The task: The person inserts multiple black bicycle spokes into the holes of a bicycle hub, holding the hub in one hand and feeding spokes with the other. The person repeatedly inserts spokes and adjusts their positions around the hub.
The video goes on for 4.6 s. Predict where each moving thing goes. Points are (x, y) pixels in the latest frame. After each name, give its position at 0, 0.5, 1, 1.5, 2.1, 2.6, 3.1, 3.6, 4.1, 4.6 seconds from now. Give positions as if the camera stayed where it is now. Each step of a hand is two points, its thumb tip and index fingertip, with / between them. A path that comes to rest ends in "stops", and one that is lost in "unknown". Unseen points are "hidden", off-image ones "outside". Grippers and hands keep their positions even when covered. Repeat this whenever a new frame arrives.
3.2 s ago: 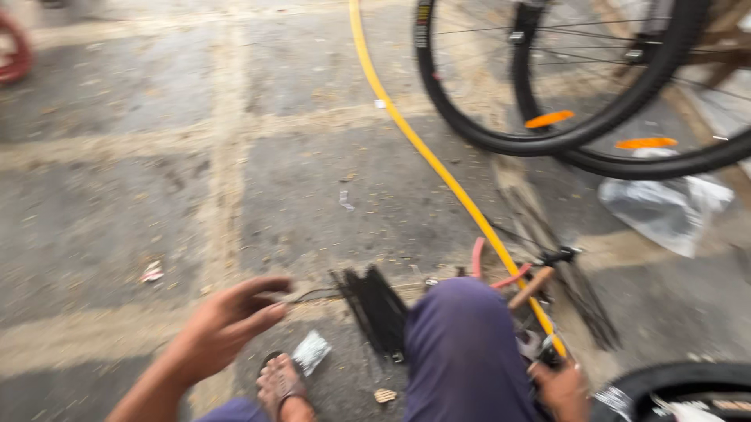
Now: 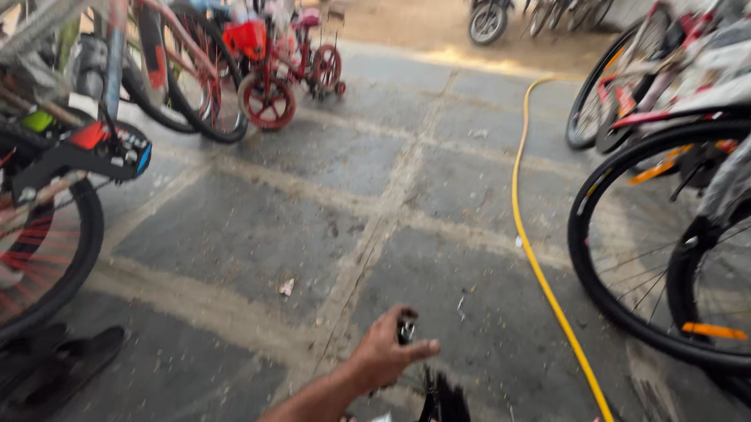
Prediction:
black bicycle hub: (405, 332) (399, 315) (408, 340) (414, 346) (411, 348) (414, 352) (405, 341) stops
bunch of black spokes: hidden outside outside (518, 402) (522, 331) (475, 335) (481, 356) (480, 390) (486, 389) (489, 362)
left hand: (435, 346)/(411, 316) (404, 312)/(404, 303) (421, 321)/(423, 317) (425, 328)/(429, 316) (422, 332)/(429, 325) (425, 333)/(433, 325) (411, 321)/(420, 313) stops
right hand: (411, 405)/(414, 412) outside outside (494, 389)/(483, 383) (503, 315)/(484, 322) (452, 322)/(448, 323) (457, 340)/(451, 340) (462, 377)/(451, 383) (471, 374)/(459, 381) (467, 345)/(456, 349)

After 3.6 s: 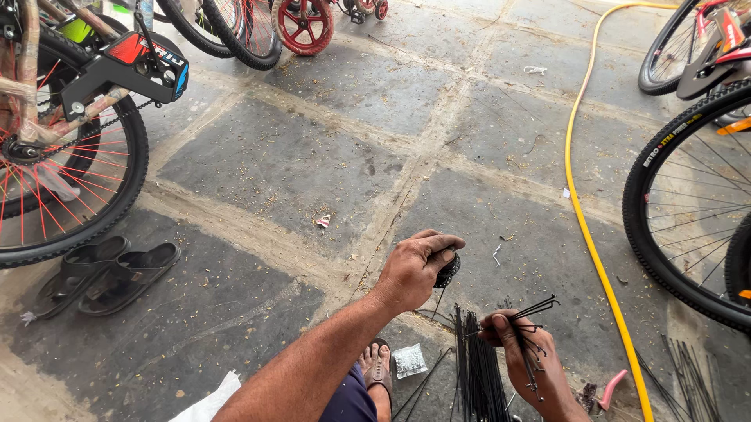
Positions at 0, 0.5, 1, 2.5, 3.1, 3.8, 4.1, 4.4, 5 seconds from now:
black bicycle hub: (445, 270) (443, 270) (446, 273) (456, 279) (457, 281) (455, 279) (456, 285) stops
bunch of black spokes: (516, 331) (523, 330) (534, 306) (510, 293) (523, 280) (562, 269) (547, 265) (539, 267) (542, 268)
left hand: (451, 253)/(463, 248) (450, 255)/(461, 249) (452, 257)/(464, 253) (464, 260)/(475, 254) (466, 261)/(477, 258) (459, 258)/(471, 259) (462, 263)/(474, 265) (461, 260)/(473, 261) (455, 263)/(468, 265)
right hand: (500, 317)/(487, 322) (509, 315)/(494, 321) (514, 288)/(499, 291) (492, 273)/(487, 263) (502, 263)/(493, 256) (544, 262)/(538, 252) (524, 259)/(519, 248) (516, 263)/(510, 252) (520, 263)/(511, 253)

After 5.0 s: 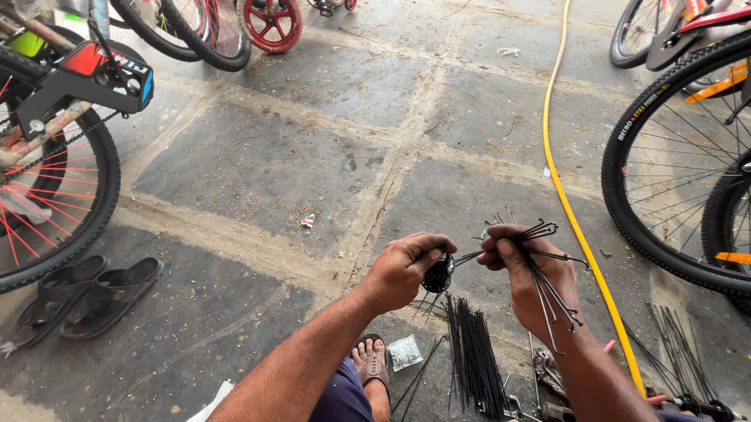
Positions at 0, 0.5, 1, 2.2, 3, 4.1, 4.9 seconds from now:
bunch of black spokes: (523, 249) (522, 248) (502, 273) (490, 281) (547, 275) (566, 283) (532, 273)
left hand: (438, 251)/(453, 252) (440, 251)/(452, 250) (439, 250)/(453, 250) (417, 263)/(432, 259) (444, 264)/(453, 258) (464, 248)/(460, 243) (465, 250)/(461, 242)
right hand: (502, 245)/(493, 236) (500, 245)/(490, 234) (482, 258)/(471, 241) (466, 258)/(457, 237) (520, 263)/(511, 255) (526, 248)/(520, 237) (506, 252)/(498, 241)

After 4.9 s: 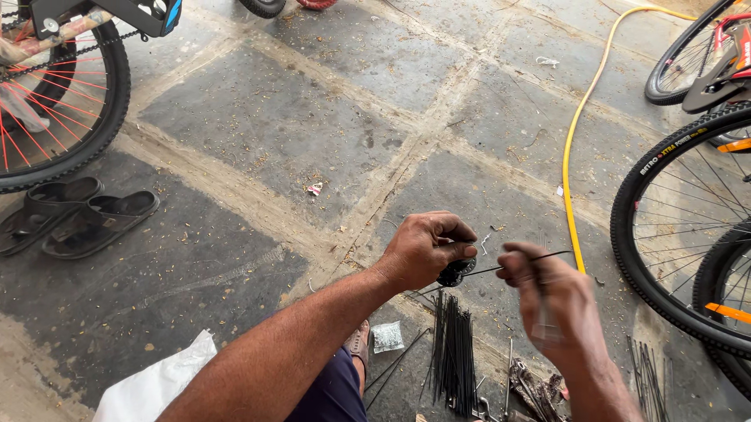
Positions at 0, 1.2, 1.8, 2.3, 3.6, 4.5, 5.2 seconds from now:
bunch of black spokes: (537, 287) (560, 290) (592, 276) (536, 236) (555, 223) (550, 232) (552, 236)
left hand: (475, 250)/(471, 242) (473, 245)/(473, 236) (468, 243)/(476, 238) (471, 246)/(479, 239) (468, 241)/(479, 240) (463, 240)/(475, 241) (457, 245)/(471, 248)
right hand: (517, 261)/(510, 249) (536, 255)/(521, 258) (563, 236)/(547, 231) (538, 221)/(523, 210) (528, 217)/(514, 220) (528, 221)/(503, 227) (519, 222)/(506, 228)

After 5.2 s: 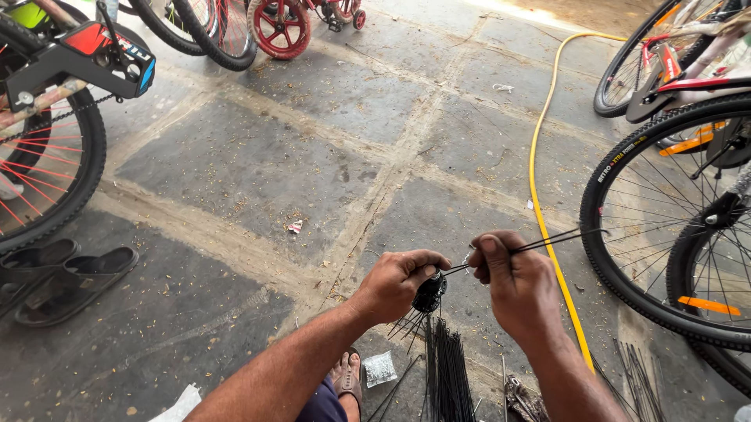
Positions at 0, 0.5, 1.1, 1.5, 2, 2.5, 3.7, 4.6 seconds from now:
black bicycle hub: (428, 292) (425, 292) (429, 291) (431, 298) (432, 301) (426, 304) (410, 287) (423, 292)
bunch of black spokes: (516, 250) (480, 258) (507, 269) (525, 276) (521, 265) (462, 281) hidden hidden
small bunch of black spokes: hidden hidden hidden hidden hidden hidden (472, 369) (551, 284)
left hand: (433, 268)/(447, 269) (432, 270)/(443, 271) (439, 276)/(446, 271) (447, 281)/(443, 272) (453, 285)/(446, 278) (446, 288)/(439, 277) (426, 281)/(420, 274) (439, 280)/(432, 270)
right hand: (484, 240)/(475, 247) (448, 258)/(452, 254) (495, 283)/(490, 257) (507, 279)/(496, 267) (493, 275)/(495, 256) (466, 288)/(467, 269) (463, 384)/(464, 379) (530, 283)/(517, 282)

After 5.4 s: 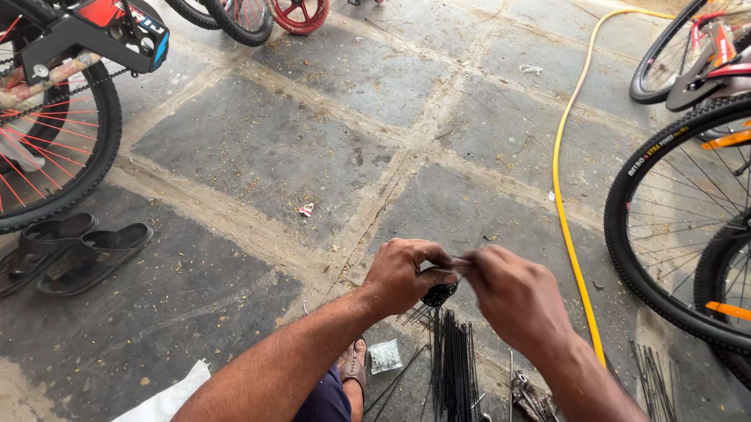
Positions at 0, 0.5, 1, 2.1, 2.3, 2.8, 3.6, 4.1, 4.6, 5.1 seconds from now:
black bicycle hub: (438, 290) (436, 289) (438, 289) (477, 270) (469, 275) (470, 258) (491, 210) (486, 199) (491, 197) (503, 194)
small bunch of black spokes: (481, 264) (528, 245) (518, 262) hidden hidden hidden hidden hidden hidden hidden
left hand: (455, 278)/(450, 270) (454, 275)/(450, 266) (454, 276)/(452, 265) (444, 261)/(451, 254) (431, 228)/(459, 231) (442, 228)/(474, 263) (407, 198)/(412, 207) (509, 246)/(494, 256) (496, 249)/(489, 254) (497, 245)/(497, 247)
right hand: (464, 266)/(469, 264) (510, 242)/(490, 258) (497, 259)/(488, 259) (505, 251)/(509, 239) (499, 244)/(504, 231) (504, 239)/(513, 234) (552, 217)/(558, 230) (527, 217)/(539, 227) (526, 219)/(536, 231) (539, 215)/(551, 222)

